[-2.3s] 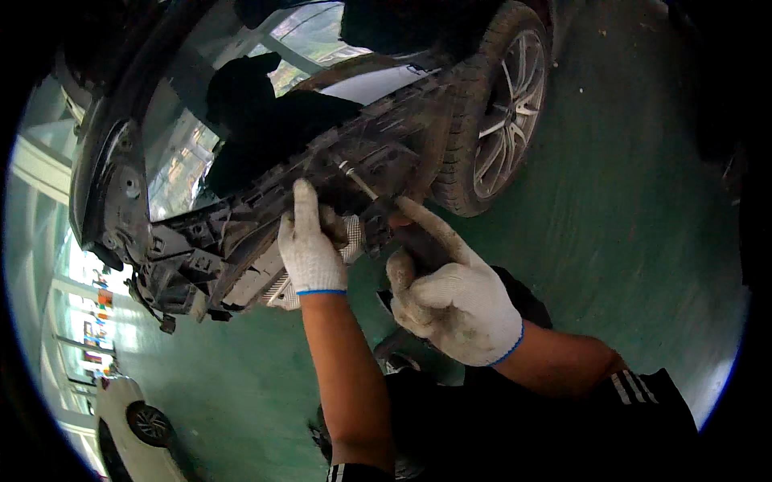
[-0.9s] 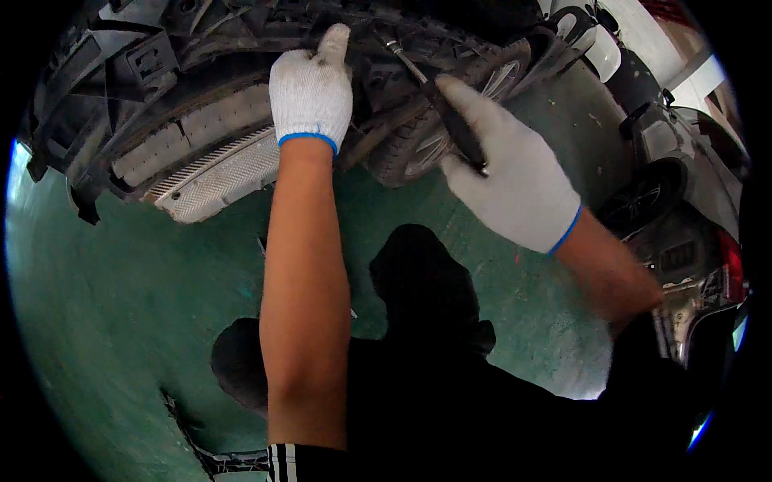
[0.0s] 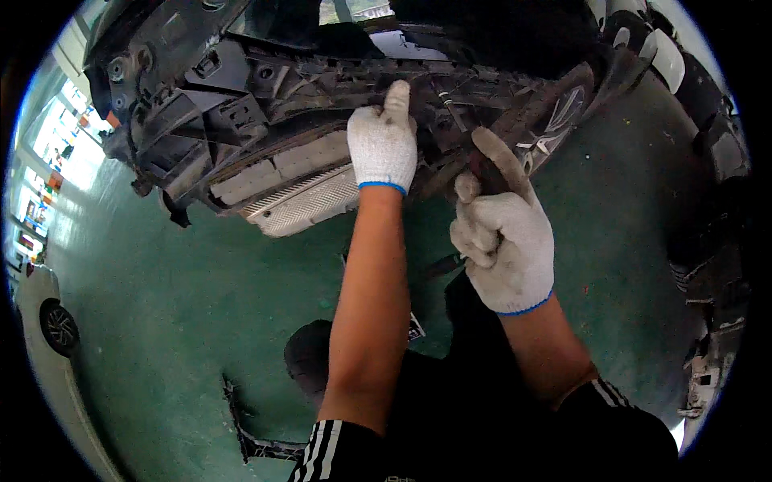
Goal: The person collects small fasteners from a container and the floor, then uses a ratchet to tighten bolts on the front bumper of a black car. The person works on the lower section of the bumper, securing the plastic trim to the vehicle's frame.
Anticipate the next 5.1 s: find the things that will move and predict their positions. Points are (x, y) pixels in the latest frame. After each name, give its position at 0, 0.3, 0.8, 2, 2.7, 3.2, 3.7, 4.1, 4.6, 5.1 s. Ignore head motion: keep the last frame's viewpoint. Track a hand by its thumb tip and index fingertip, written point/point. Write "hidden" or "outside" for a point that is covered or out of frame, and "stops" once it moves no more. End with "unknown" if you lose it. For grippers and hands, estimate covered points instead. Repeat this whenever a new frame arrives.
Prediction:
ratchet with red-black socket driver extension: (474, 149) (487, 142) (490, 155) (484, 186) (402, 272) (414, 278) (421, 286) (432, 288) (431, 293) (434, 287)
small dark bolt: hidden hidden hidden hidden hidden hidden (297, 227) (309, 246) (320, 265) (325, 246)
left hand: (401, 86)/(400, 125) (401, 88)/(400, 130) (404, 84)/(405, 129) (228, 73)/(210, 103) (290, 237)/(298, 219) (289, 212)/(306, 206) (265, 217)/(302, 214) (278, 224)/(323, 233) (299, 244)/(333, 256) (239, 204)/(275, 201)
right hand: (483, 210)/(480, 135) (511, 201)/(481, 147) (488, 203)/(486, 142) (492, 239)/(483, 179) (431, 312)/(397, 268) (440, 315)/(409, 277) (453, 318)/(420, 282) (467, 313)/(435, 285) (480, 294)/(440, 274) (481, 295)/(443, 269)

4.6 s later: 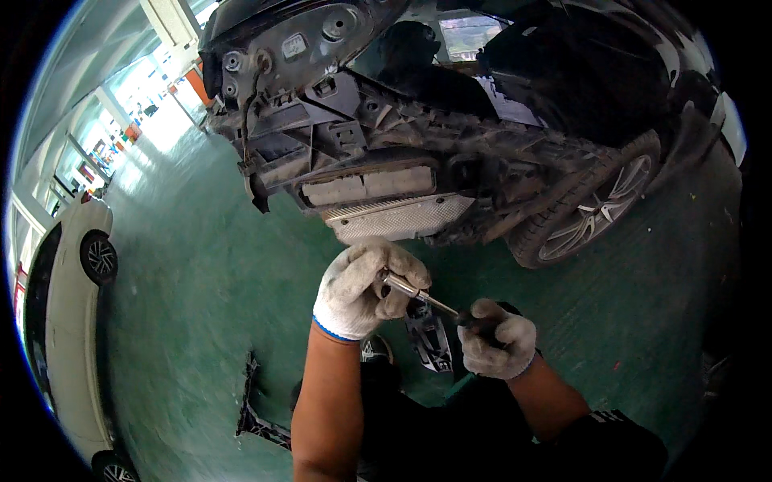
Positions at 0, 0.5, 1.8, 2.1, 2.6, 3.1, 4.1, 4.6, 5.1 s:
ratchet with red-black socket driver extension: (467, 322) (471, 317) (436, 199) (415, 208) (383, 196) (377, 199) (387, 204) (399, 207) (397, 203)
small dark bolt: (382, 274) (390, 260) (376, 110) (378, 109) (365, 103) hidden hidden hidden hidden
left hand: (372, 251)/(396, 267) (332, 208)/(359, 214) (313, 57)/(300, 46) (304, 102)/(289, 85) (362, 177)/(410, 169) (372, 171)/(403, 179) (381, 175)/(418, 165) (388, 172)/(429, 168) (375, 169)/(421, 168)
right hand: (508, 334)/(478, 307) (509, 334)/(482, 303) (450, 238)/(442, 190) (409, 256)/(411, 210) (383, 225)/(418, 190) (368, 290)/(377, 215) (372, 273)/(405, 235) (364, 271)/(412, 257) (375, 272)/(426, 260)

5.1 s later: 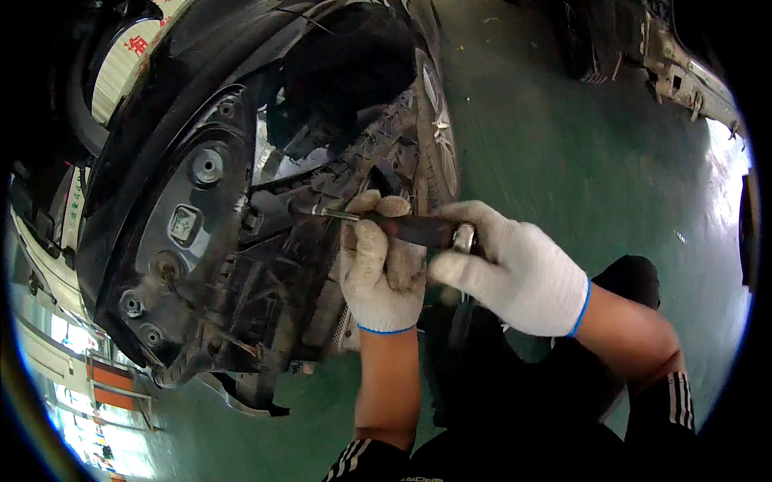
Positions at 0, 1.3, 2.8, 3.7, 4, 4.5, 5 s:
left hand: (355, 227)/(370, 200) (354, 226)/(371, 199) (293, 248)/(347, 270) (292, 245)/(349, 272) (294, 244)/(352, 270) (294, 243)/(354, 265) (301, 239)/(352, 243)
right hand: (445, 268)/(447, 228) (439, 259)/(447, 247) (444, 271)/(439, 221) (447, 248)/(446, 197) (450, 244)/(448, 206) (445, 256)/(453, 216) (437, 252)/(452, 244)

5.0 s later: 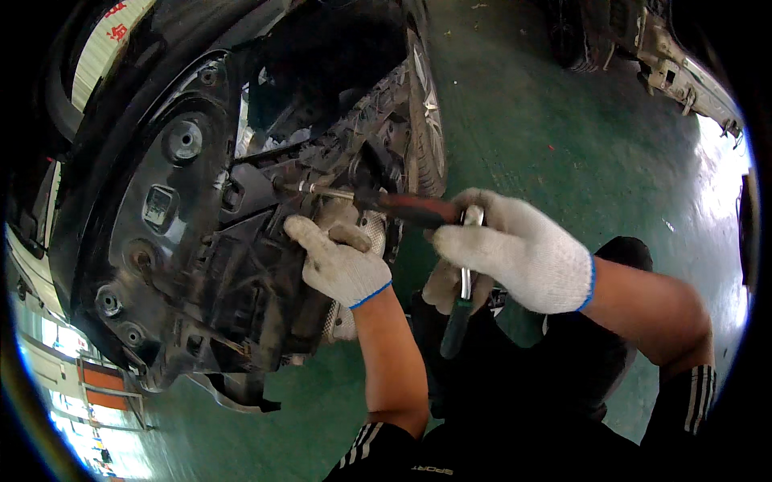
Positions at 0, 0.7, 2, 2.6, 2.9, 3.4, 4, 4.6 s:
ratchet with red-black socket driver extension: (386, 202) (378, 188) (377, 191) (370, 200) (454, 230) (425, 292) (426, 305) (423, 319)
left hand: (283, 225)/(338, 228) (267, 232)/(340, 252) (279, 223)/(340, 215) (277, 227)/(337, 252) (279, 235)/(300, 232) (269, 265)/(311, 260) (260, 299)/(271, 288) (280, 313)/(225, 319)
right hand: (436, 233)/(448, 224) (448, 221)/(441, 175) (441, 197)/(406, 164) (406, 233)/(405, 162) (487, 251)/(469, 207) (439, 282)/(425, 281) (435, 304)/(427, 302) (429, 321)/(425, 320)

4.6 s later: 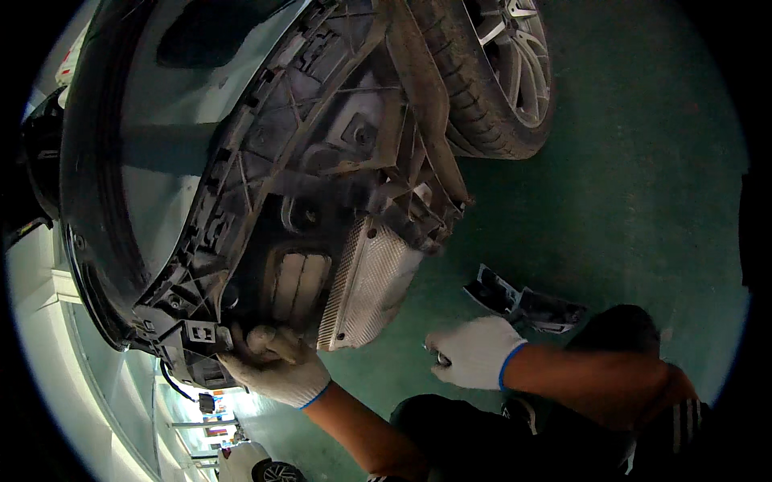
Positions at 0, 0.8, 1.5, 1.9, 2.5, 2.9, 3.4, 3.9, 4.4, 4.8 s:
ratchet with red-black socket driver extension: (440, 358) (440, 352) (448, 321) (523, 202) (494, 153) (477, 166) (477, 164) (412, 149) (392, 170) (390, 159)
left hand: (270, 337)/(221, 343) (234, 368)/(228, 335) (229, 348)/(253, 315) (241, 348)/(267, 308) (246, 335)/(276, 294) (242, 334)/(271, 292) (242, 335)/(276, 294) (243, 334)/(275, 290) stops
right hand: (440, 368)/(447, 354) (441, 373)/(447, 362) (446, 333)/(449, 317) (547, 236)/(531, 194) (527, 188)/(518, 141) (501, 203)/(477, 144) (505, 199)/(493, 143) (453, 207)/(404, 138) (404, 216)/(380, 124) (419, 205)/(402, 118)

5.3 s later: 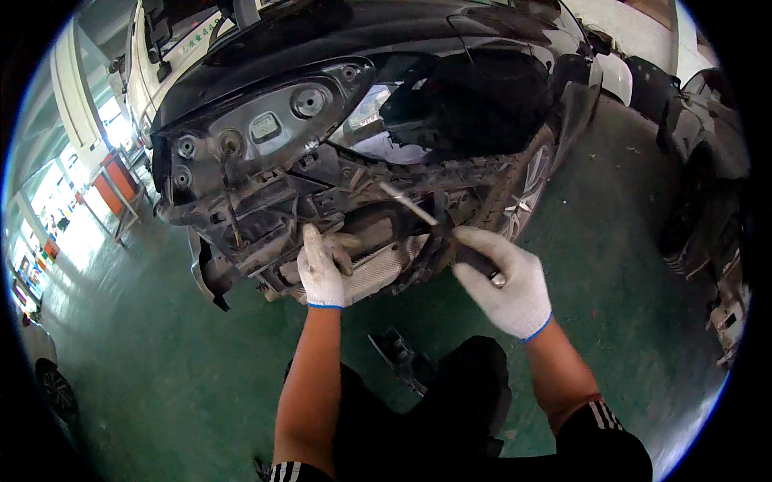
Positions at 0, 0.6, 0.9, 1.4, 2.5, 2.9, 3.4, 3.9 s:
ratchet with red-black socket driver extension: (455, 243) (438, 220) (449, 228) (446, 233) (415, 237) (431, 236) (485, 237) (404, 409)
left hand: (305, 228)/(343, 234) (286, 254)/(335, 279) (258, 274)/(300, 295) (254, 264)/(292, 298) (249, 270)/(284, 278) (259, 273)/(287, 298) (210, 234)/(232, 244) (217, 226)/(229, 240)
right hand: (463, 267)/(463, 232) (447, 251)/(452, 214) (467, 243)/(460, 227) (475, 244)/(453, 237) (418, 274)/(442, 232) (437, 269)/(468, 224) (489, 276)/(507, 234) (386, 435)/(415, 420)

